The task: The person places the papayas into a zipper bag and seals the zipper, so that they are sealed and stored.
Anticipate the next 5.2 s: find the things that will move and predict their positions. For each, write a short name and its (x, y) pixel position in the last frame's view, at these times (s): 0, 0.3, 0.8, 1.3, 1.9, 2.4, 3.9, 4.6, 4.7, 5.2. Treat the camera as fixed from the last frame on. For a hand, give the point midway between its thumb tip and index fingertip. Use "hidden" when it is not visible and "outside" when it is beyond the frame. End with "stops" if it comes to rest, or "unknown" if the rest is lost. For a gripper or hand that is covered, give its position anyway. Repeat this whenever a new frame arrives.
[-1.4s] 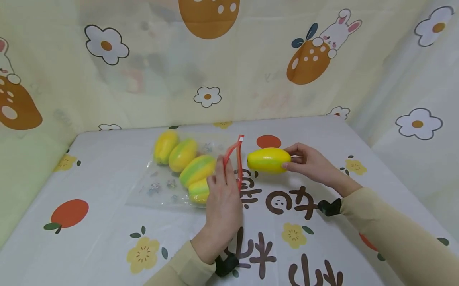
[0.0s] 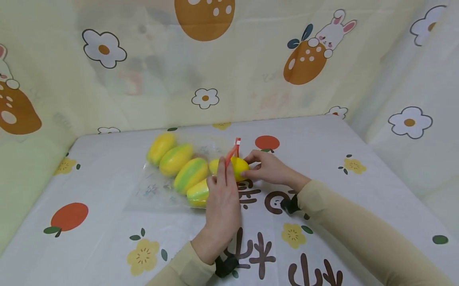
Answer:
yellow papaya: (229, 168) (226, 167) (229, 160) (222, 158) (214, 153) stops
left hand: (240, 176) (239, 177) (241, 177) (242, 179) (244, 178) (247, 182) (249, 182) (245, 177) (246, 179) (244, 192)
right hand: (250, 168) (245, 167) (248, 162) (244, 158) (243, 161) (263, 154) (243, 175) (238, 178) (239, 178) (250, 155)

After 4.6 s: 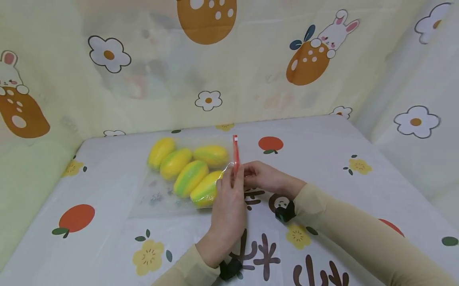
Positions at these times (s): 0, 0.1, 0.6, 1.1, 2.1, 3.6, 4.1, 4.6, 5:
clear bag with red zipper: (189, 176) (189, 176) (189, 178) (191, 177) (199, 180) (202, 172) (210, 174) stops
left hand: (248, 178) (249, 180) (247, 194) (248, 203) (240, 134) (232, 128) (238, 130) (241, 129) (242, 135)
right hand: (242, 179) (242, 179) (254, 156) (243, 142) (244, 140) (244, 162) (256, 172) stops

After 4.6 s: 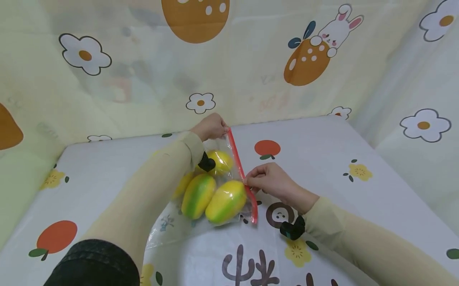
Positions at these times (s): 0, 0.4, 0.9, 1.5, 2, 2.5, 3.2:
yellow papaya: (219, 163) (219, 163) (219, 163) (221, 158) (250, 164) (255, 166) (247, 153)
clear bag with red zipper: (203, 183) (201, 185) (201, 185) (209, 180) (231, 183) (233, 183) (228, 172)
left hand: (236, 133) (237, 139) (236, 138) (242, 131) (199, 147) (188, 188) (235, 198)
right hand: (252, 181) (252, 183) (253, 185) (265, 175) (282, 192) (278, 196) (276, 174)

